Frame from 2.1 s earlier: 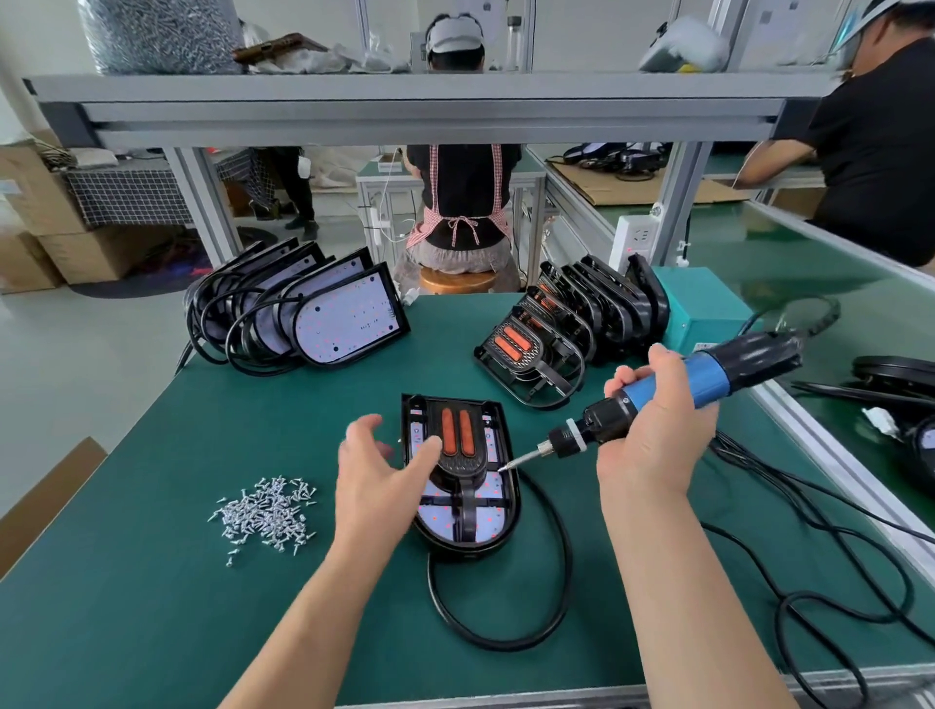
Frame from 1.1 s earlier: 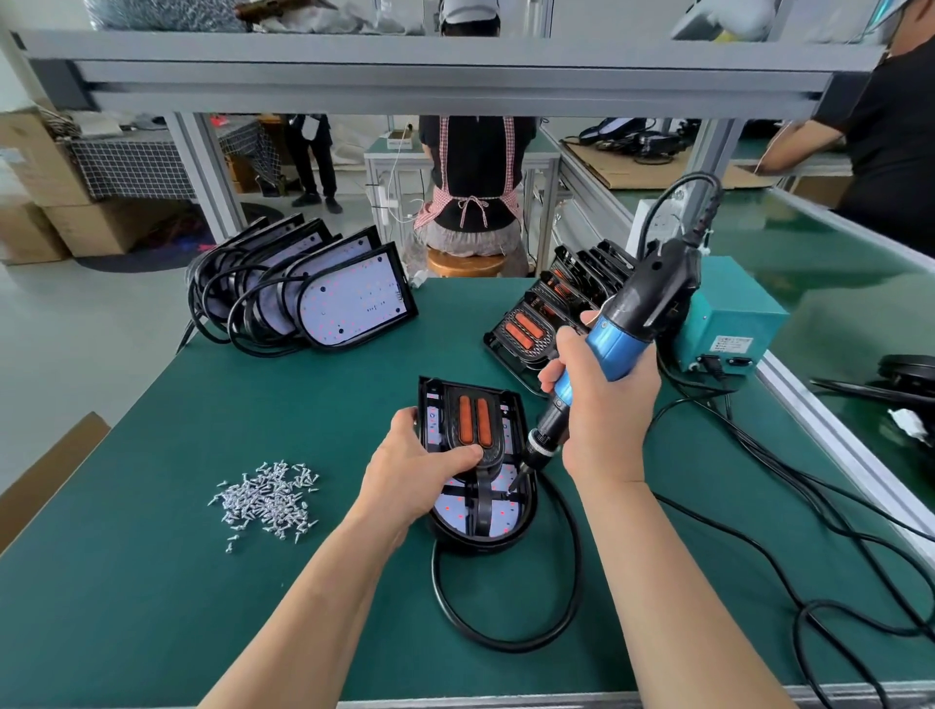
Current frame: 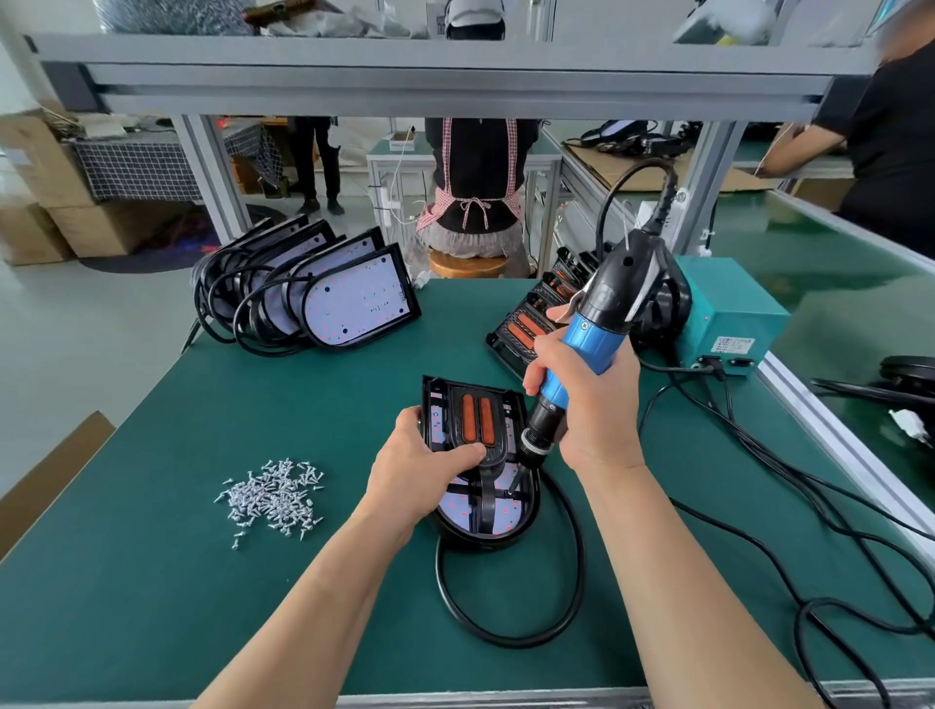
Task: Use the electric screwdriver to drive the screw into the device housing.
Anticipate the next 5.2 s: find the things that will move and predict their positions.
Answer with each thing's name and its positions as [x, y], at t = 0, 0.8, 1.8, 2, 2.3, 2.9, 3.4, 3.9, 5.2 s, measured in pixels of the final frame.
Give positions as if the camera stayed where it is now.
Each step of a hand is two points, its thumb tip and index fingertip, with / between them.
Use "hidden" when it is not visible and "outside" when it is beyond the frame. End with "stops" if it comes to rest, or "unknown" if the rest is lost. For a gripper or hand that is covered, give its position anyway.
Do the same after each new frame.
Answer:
blue and black electric screwdriver: [587, 348] [640, 421] [635, 427] [636, 427] [635, 426] [657, 428] stops
left hand: [489, 446]/[440, 414] [484, 444]/[445, 420] [305, 482]/[321, 478] [305, 472]/[322, 468] [353, 430]/[388, 425] [515, 451]/[522, 459] [543, 462]/[548, 457] [539, 469]/[547, 462] [478, 436]/[416, 388]
right hand: [536, 340]/[555, 321] [629, 379]/[635, 391] [618, 389]/[626, 398] [618, 389]/[626, 398] [619, 388]/[627, 397] [659, 384]/[658, 397] [661, 383]/[654, 396] [656, 381]/[654, 396] [654, 386]/[652, 398]

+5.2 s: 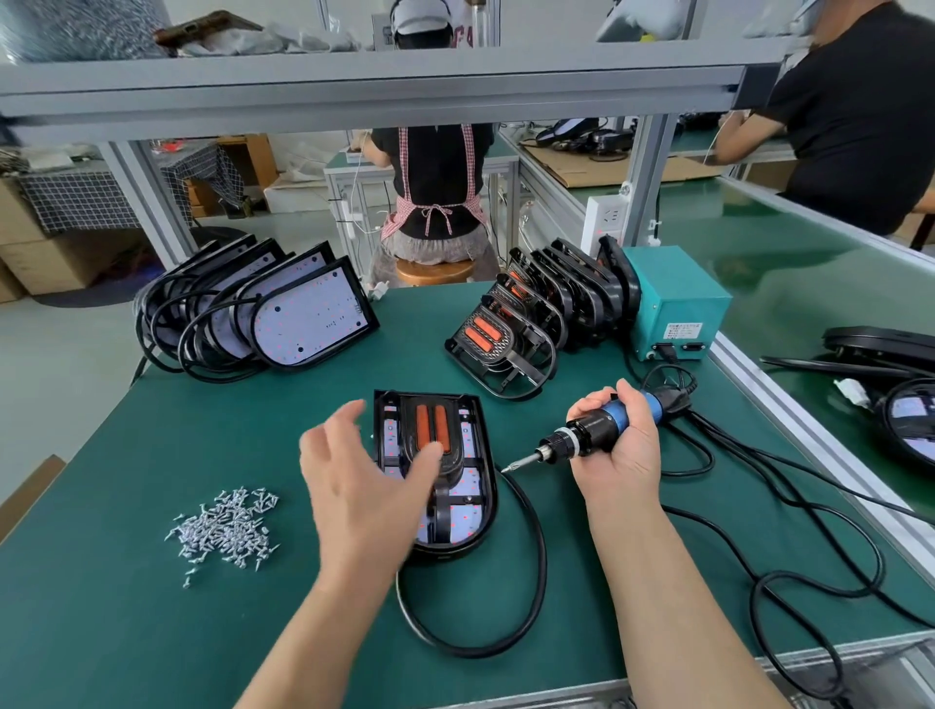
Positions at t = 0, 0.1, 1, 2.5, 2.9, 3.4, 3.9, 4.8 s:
blue and black electric screwdriver: [608, 422] [610, 422] [528, 310] [465, 342] [471, 347] [584, 373] [598, 418] [593, 416]
small silver screw: [507, 469] [508, 472] [411, 453] [393, 497] hidden hidden hidden hidden
left hand: [433, 445]/[367, 403] [427, 450]/[355, 421] [394, 441]/[412, 432] [374, 445]/[371, 481] [380, 446]/[376, 480] [377, 444]/[371, 479] [374, 442]/[372, 485] [268, 545]/[266, 541]
right hand: [606, 378]/[605, 390] [604, 378]/[605, 391] [493, 281]/[515, 281] [415, 345]/[437, 328] [415, 351]/[433, 315] [560, 331]/[568, 335] [596, 372]/[585, 385] [587, 373]/[582, 383]

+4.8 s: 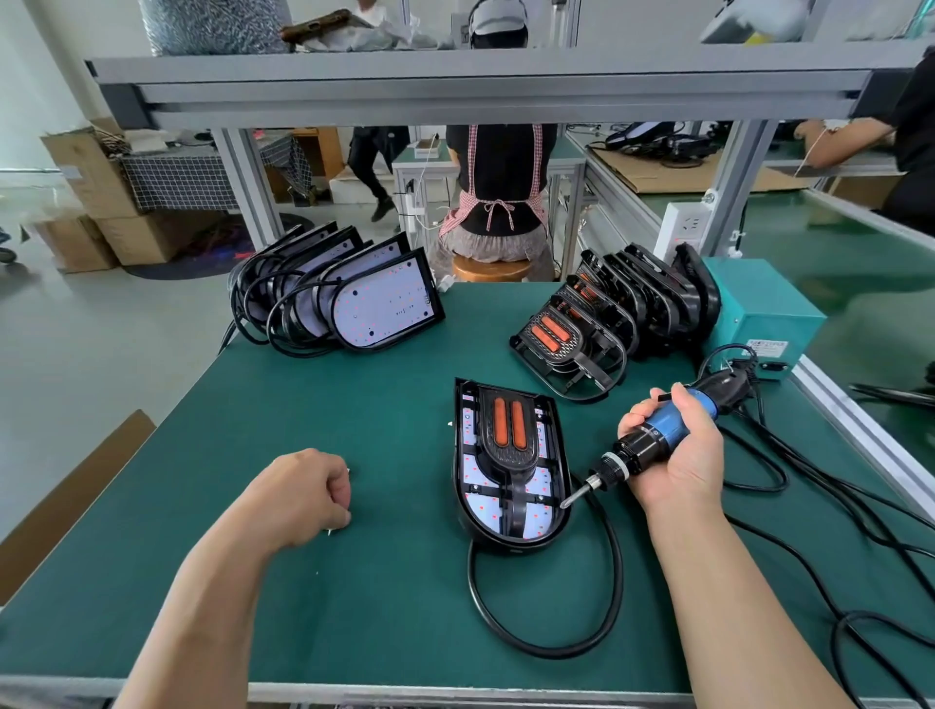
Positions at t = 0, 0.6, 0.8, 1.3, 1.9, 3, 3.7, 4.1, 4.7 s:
blue and black electric screwdriver: [663, 427] [666, 427] [679, 430] [680, 429] [681, 429] [673, 428] [672, 354] [584, 268] [546, 269]
small silver screw: hidden hidden hidden [581, 466] [582, 463] [565, 467] [535, 431] [483, 387] [469, 398]
left hand: [338, 513]/[338, 509] [475, 439]/[477, 435] [546, 457]/[550, 455] [567, 475]/[571, 469] [567, 468]/[571, 464] [584, 464]/[541, 403] [507, 450]/[489, 433] [508, 444]/[488, 432] [508, 441]/[488, 429]
right hand: [661, 383]/[655, 392] [668, 380]/[657, 392] [697, 382]/[679, 392] [697, 382]/[679, 395] [695, 383]/[679, 395] [684, 379]/[672, 394] [669, 306]/[666, 322] [561, 234]/[579, 243] [511, 244]/[532, 244]

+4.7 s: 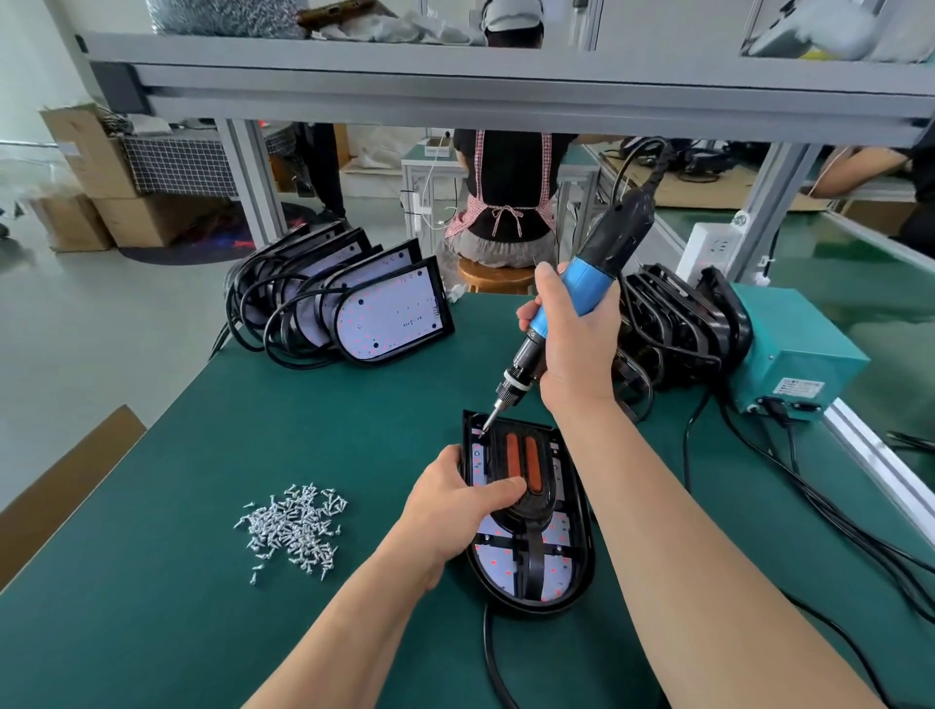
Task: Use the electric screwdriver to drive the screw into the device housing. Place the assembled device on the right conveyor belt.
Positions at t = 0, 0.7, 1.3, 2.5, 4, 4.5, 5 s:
blue and black electric screwdriver: [576, 295] [566, 296] [577, 314] [693, 443] [709, 466] stops
black device with orange-striped panel and cord: [526, 507] [524, 506] [523, 508] [520, 502] [530, 501] [627, 420] outside
left hand: [526, 484]/[501, 464] [523, 487]/[508, 459] [519, 486]/[502, 464] [517, 482]/[506, 462] [475, 450]/[498, 443] [424, 443]/[450, 448] [433, 447]/[451, 453]
right hand: [540, 267]/[560, 267] [524, 285]/[550, 273] [529, 313]/[553, 297] [655, 439]/[716, 415] [547, 476]/[551, 452] [652, 432]/[669, 402] outside

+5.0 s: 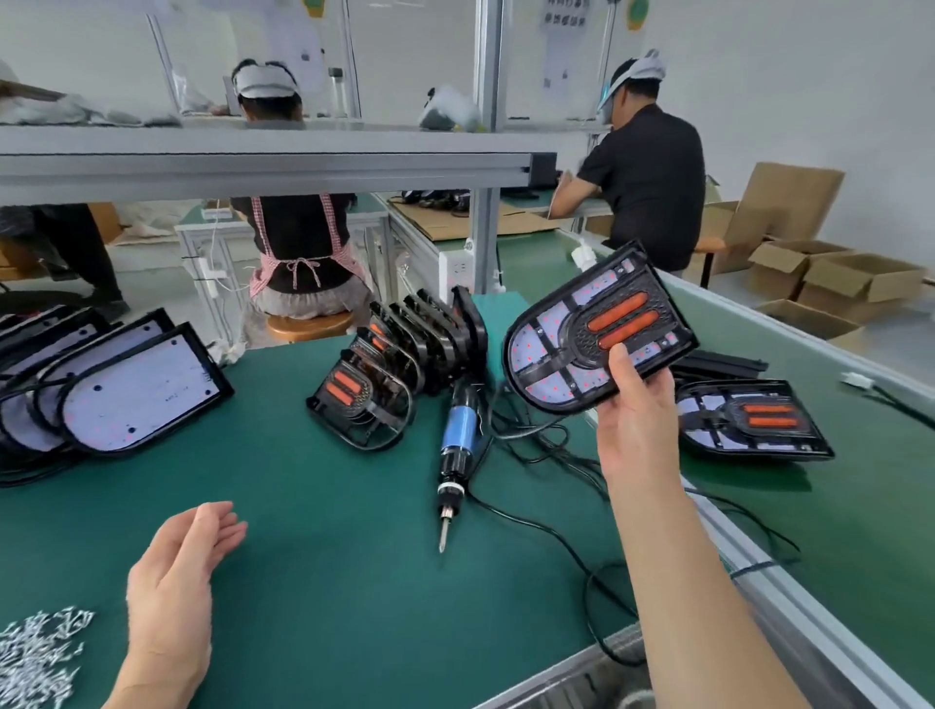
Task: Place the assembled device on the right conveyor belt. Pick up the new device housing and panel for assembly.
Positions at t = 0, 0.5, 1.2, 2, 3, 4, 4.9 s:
black device with orange-striped panel and cord: [599, 332] [730, 419] [715, 381] [675, 386] [675, 386] hidden hidden
black housing with white board and cord: [142, 392] [142, 392] [142, 392] [142, 392] [142, 392] [142, 392] [177, 404]
black housing with white board and cord: [105, 361] [105, 361] [105, 361] [105, 361] [105, 361] [105, 361] [143, 365]
left hand: [206, 509]/[229, 509] [218, 503]/[243, 498] [217, 506]/[242, 505] [234, 498]/[258, 505] [240, 500]/[265, 506] [98, 413]/[16, 396] [96, 413]/[55, 409]
right hand: [609, 353]/[624, 336] [738, 421]/[751, 448] [704, 405]/[708, 411] [623, 421]/[639, 407] [396, 428]/[409, 398] [385, 431]/[384, 394] [380, 429]/[380, 397]

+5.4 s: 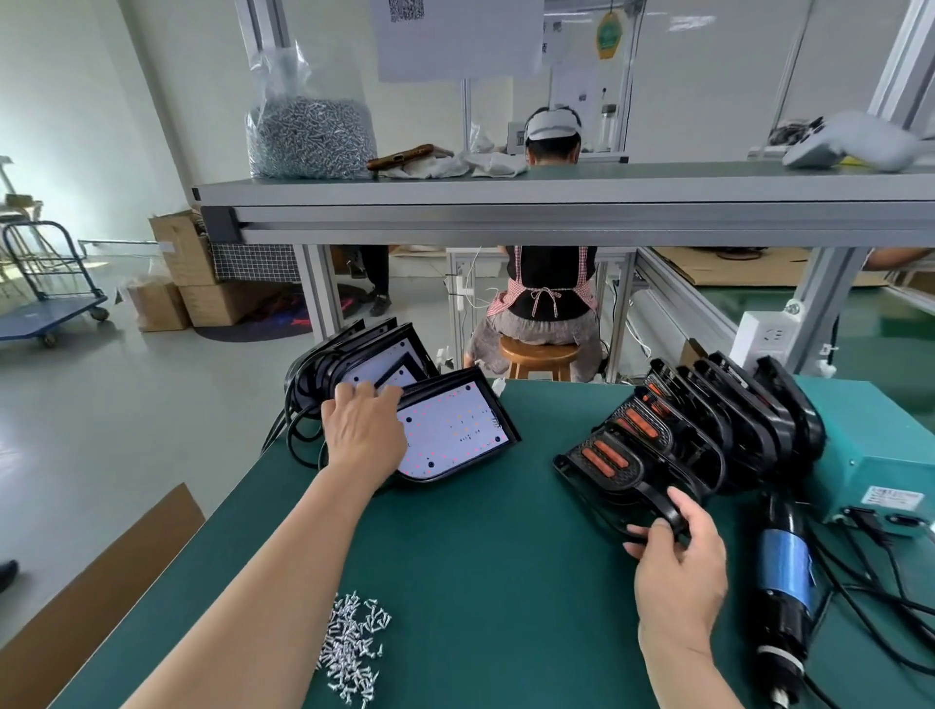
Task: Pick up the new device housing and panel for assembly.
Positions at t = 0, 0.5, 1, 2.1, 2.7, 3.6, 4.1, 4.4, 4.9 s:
black housing with white board and cord: [447, 428] [467, 437] [500, 487] [605, 617] stops
black housing with white board and cord: [424, 392] [432, 411] [433, 431] [443, 437] [472, 461] [436, 447] [433, 458] stops
black panel frame with orange strips: [621, 477] [637, 466] [647, 462] [648, 589] [640, 582] [639, 574] [626, 578] [622, 586] [614, 593]
left hand: [384, 418]/[391, 391] [411, 417]/[406, 421] [458, 505]/[452, 495] [343, 543]/[363, 521] [423, 575]/[431, 572] [388, 478]/[390, 480] [435, 507]/[433, 514] [423, 554]/[432, 547] [435, 578]/[454, 561]
right hand: [667, 522]/[672, 486] [679, 522]/[686, 485] [681, 518]/[694, 482] [672, 652]/[694, 624] [656, 650]/[676, 623] [648, 655]/[669, 623] [634, 651]/[642, 630] [639, 657]/[636, 667] [634, 682]/[650, 700]

